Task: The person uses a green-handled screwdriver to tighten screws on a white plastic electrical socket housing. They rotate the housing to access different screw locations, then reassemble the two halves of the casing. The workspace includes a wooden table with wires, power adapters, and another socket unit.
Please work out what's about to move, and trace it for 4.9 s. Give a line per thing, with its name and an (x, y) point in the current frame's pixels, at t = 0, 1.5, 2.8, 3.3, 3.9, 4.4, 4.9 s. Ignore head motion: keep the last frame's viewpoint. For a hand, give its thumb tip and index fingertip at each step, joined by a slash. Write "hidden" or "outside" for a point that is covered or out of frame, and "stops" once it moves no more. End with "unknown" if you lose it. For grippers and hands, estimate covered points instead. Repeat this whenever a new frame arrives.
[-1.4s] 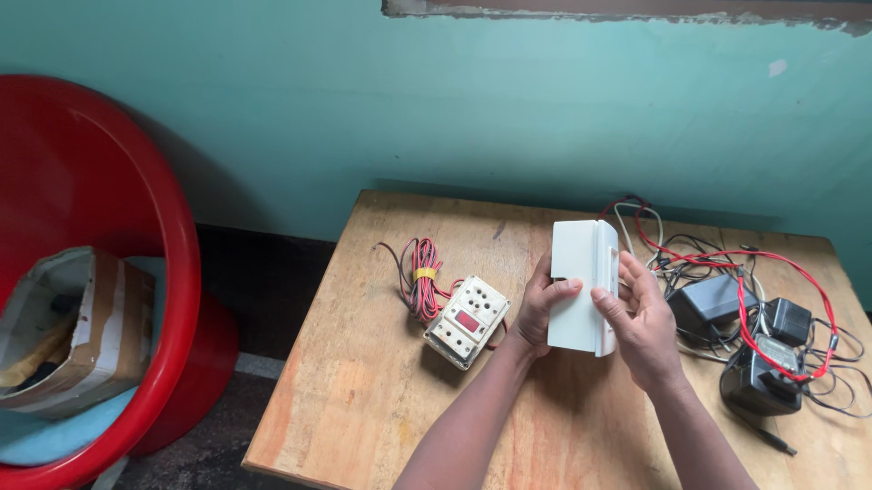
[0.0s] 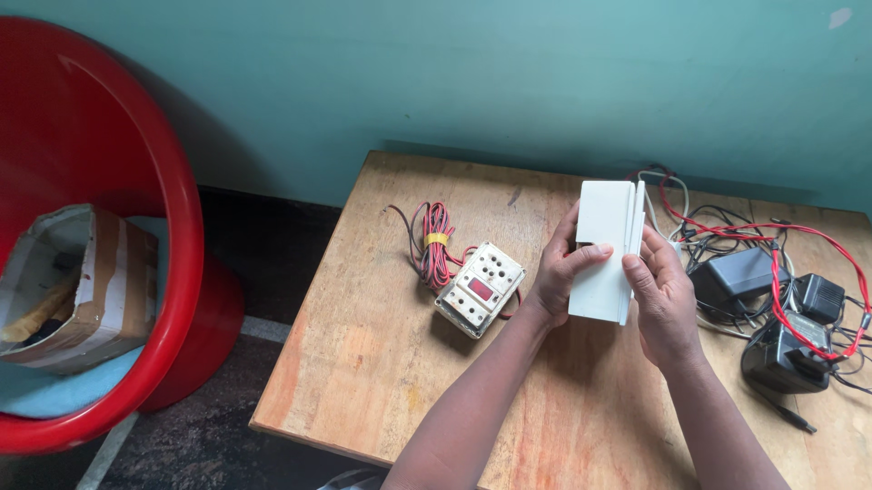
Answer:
white socket cover plate: (632, 253) (632, 249) (631, 253) (631, 257) (632, 259) (620, 246) (617, 238)
left hand: (606, 251)/(598, 196) (604, 248)/(596, 192) (600, 251)/(600, 196) (600, 253)/(600, 199) (603, 252)/(597, 198) (576, 230)/(597, 206) (560, 219)/(601, 214)
right hand: (631, 261)/(637, 224) (637, 260)/(644, 221) (628, 271)/(645, 221) (629, 273)/(650, 218) (629, 267)/(649, 221) (647, 262)/(649, 220) (683, 257)/(657, 222)

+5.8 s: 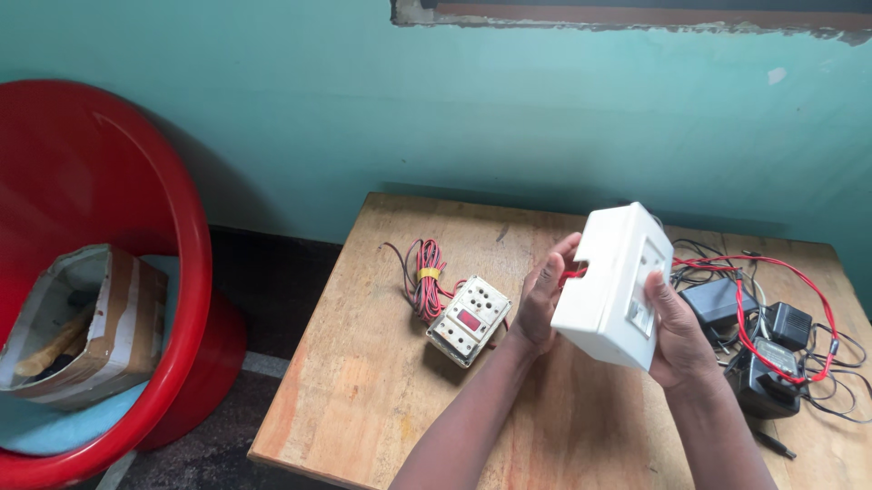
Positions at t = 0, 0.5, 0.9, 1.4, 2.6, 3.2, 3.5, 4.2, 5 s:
white plastic socket housing: (612, 286) (650, 265) (639, 268) (610, 264) (584, 261) (567, 272) (576, 287) stops
white socket cover plate: (640, 286) (667, 271) (640, 268) (610, 261) (604, 259) (588, 267) (604, 285) (638, 277) (604, 284)
left hand: (555, 256)/(581, 237) (603, 305)/(569, 228) (570, 276)/(569, 234) (529, 246)/(540, 220) (570, 291)/(571, 241) (544, 271)/(563, 243) (568, 278)/(576, 251) (567, 272)/(575, 246) (577, 272)/(579, 247)
right hand: (662, 274)/(619, 261) (683, 270)/(688, 243) (752, 269)/(704, 248) (686, 266)/(658, 254) (659, 283)/(622, 269) (622, 296)/(640, 264) (587, 318)/(616, 255) (631, 297)/(644, 248) (593, 313)/(623, 251)

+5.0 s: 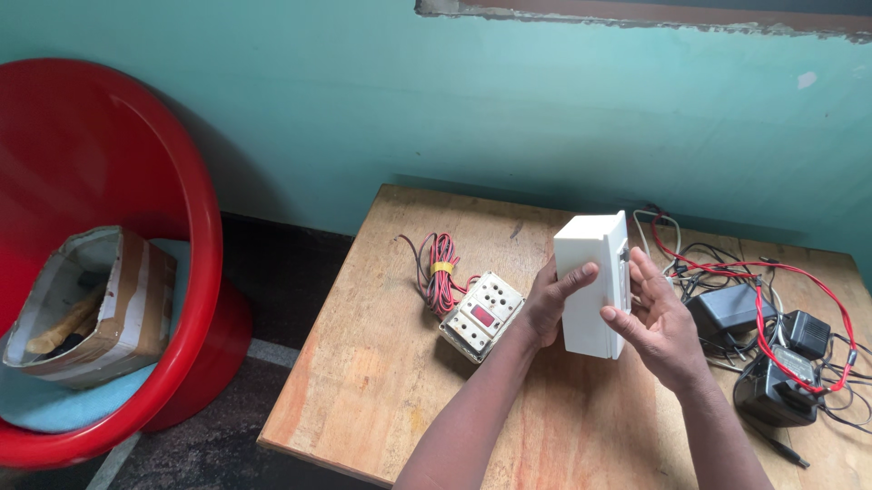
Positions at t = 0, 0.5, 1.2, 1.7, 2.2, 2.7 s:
white plastic socket housing: (589, 284) (588, 285) (610, 292) (614, 294) (620, 294) (621, 296)
white socket cover plate: (619, 283) (617, 283) (636, 296) (640, 300) (649, 302) (649, 304)
left hand: (594, 268)/(594, 245) (595, 265)/(592, 245) (627, 292)/(605, 235) (635, 303)/(599, 234) (643, 314)/(599, 234) (642, 319)/(605, 232)
right hand: (607, 311)/(639, 251) (603, 314)/(634, 251) (630, 306)/(659, 241) (635, 316)/(663, 238) (663, 303)/(669, 243) (659, 306)/(669, 247)

